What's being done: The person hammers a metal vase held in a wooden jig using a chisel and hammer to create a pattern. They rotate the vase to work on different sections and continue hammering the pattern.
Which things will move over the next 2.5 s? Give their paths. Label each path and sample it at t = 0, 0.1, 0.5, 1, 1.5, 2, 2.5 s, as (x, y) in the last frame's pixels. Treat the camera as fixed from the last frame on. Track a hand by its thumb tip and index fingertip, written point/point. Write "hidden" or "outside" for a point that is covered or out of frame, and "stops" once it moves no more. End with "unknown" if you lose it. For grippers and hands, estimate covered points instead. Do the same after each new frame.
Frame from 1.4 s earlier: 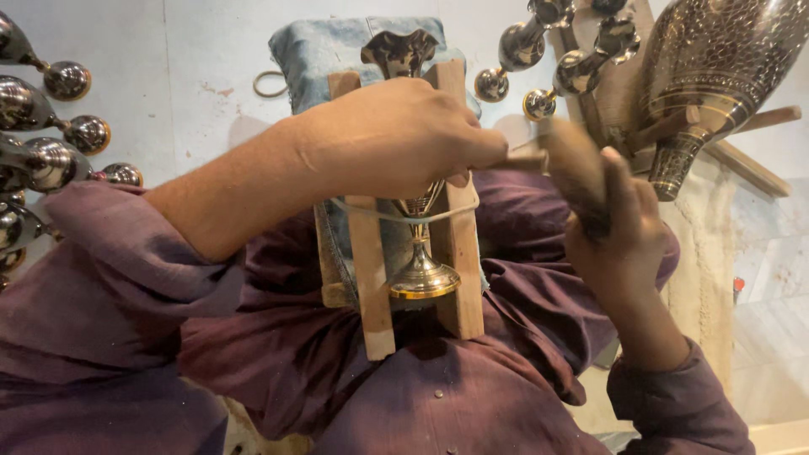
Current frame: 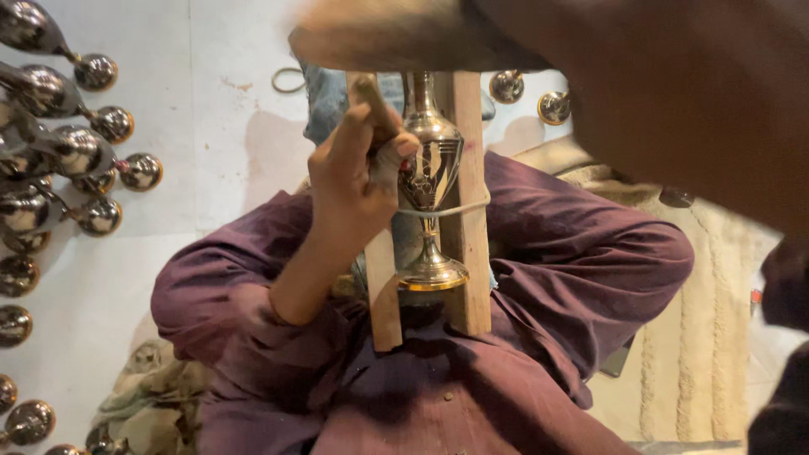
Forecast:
small engraved metal vase: (427, 164) (427, 164) (427, 164) (412, 167) (407, 201) stops
thin metal chisel: (378, 110) (374, 115) (305, 23) (401, 10) (479, 110) (488, 132) (506, 166)
flat wooden mallet: (430, 35) (400, 31) (539, 38) (498, 173) (560, 206) (597, 137) (555, 198)
left hand: (414, 134)/(395, 123) (408, 134)/(392, 125) (344, 41)/(343, 28) (399, 37)/(389, 17) (459, 149)/(462, 118) (443, 155)/(464, 136) (438, 170)/(475, 164)
right hand: (576, 92)/(581, 49) (564, 92)/(567, 45) (562, 126)/(565, 70) (482, 225)/(491, 159) (475, 240)/(501, 206) (557, 179)/(588, 163) (526, 214)/(553, 206)

